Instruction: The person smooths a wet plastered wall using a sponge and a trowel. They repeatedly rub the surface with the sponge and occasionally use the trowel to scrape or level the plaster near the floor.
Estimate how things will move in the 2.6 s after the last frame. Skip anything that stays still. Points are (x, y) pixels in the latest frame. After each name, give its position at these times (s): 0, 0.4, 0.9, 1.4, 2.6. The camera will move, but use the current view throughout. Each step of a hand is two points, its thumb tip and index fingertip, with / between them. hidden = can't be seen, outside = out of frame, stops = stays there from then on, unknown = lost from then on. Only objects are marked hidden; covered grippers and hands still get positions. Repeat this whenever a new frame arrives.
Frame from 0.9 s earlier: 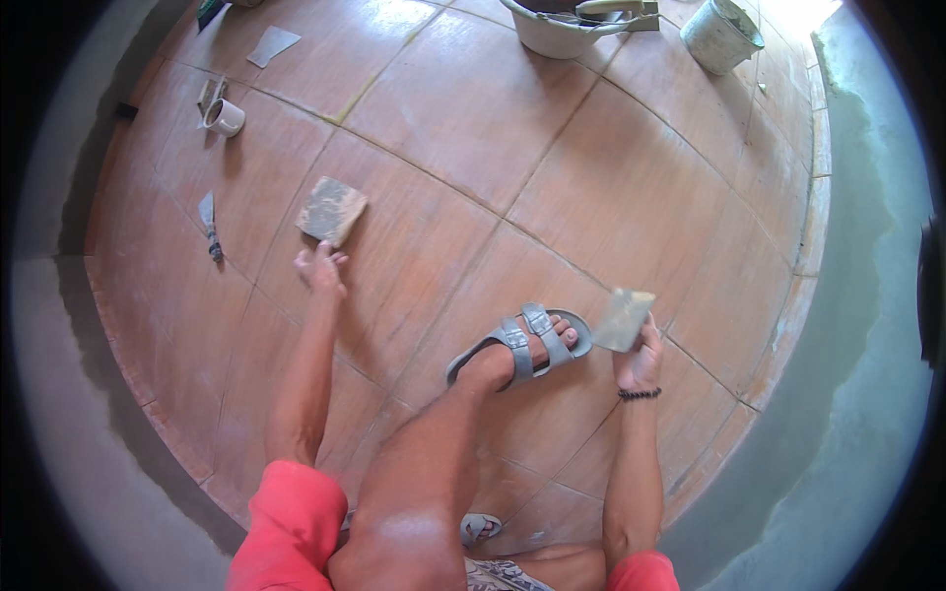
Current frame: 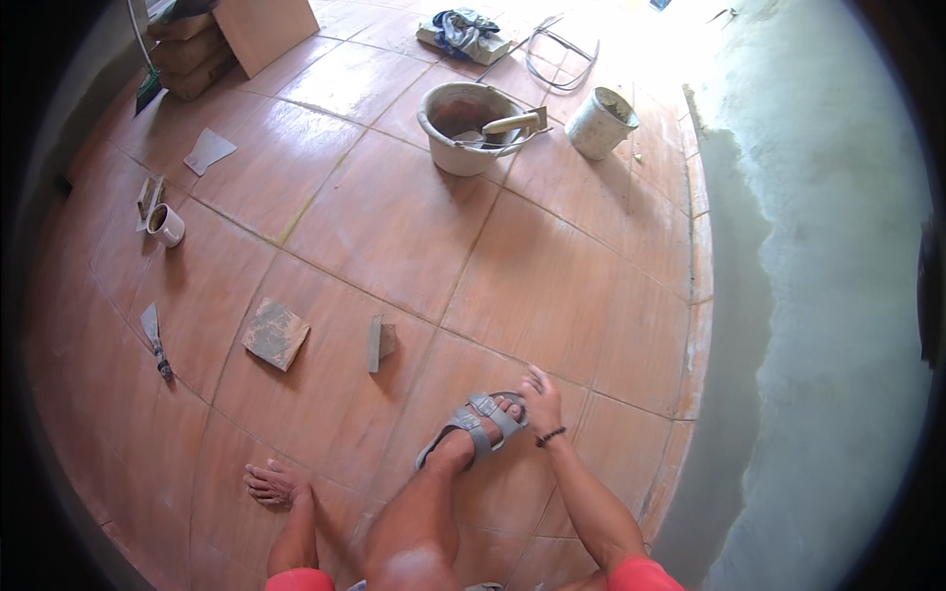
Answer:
putty knife with dark handle: (155, 341) (155, 341) (155, 341) (159, 341) outside
left hand: (269, 464)/(245, 467) (284, 454)/(258, 457) (277, 455)/(250, 459) (175, 374)/(165, 378) outside
right hand: (523, 383)/(530, 366) (622, 474)/(621, 483) (609, 484)/(607, 485) (618, 454)/(621, 455) outside

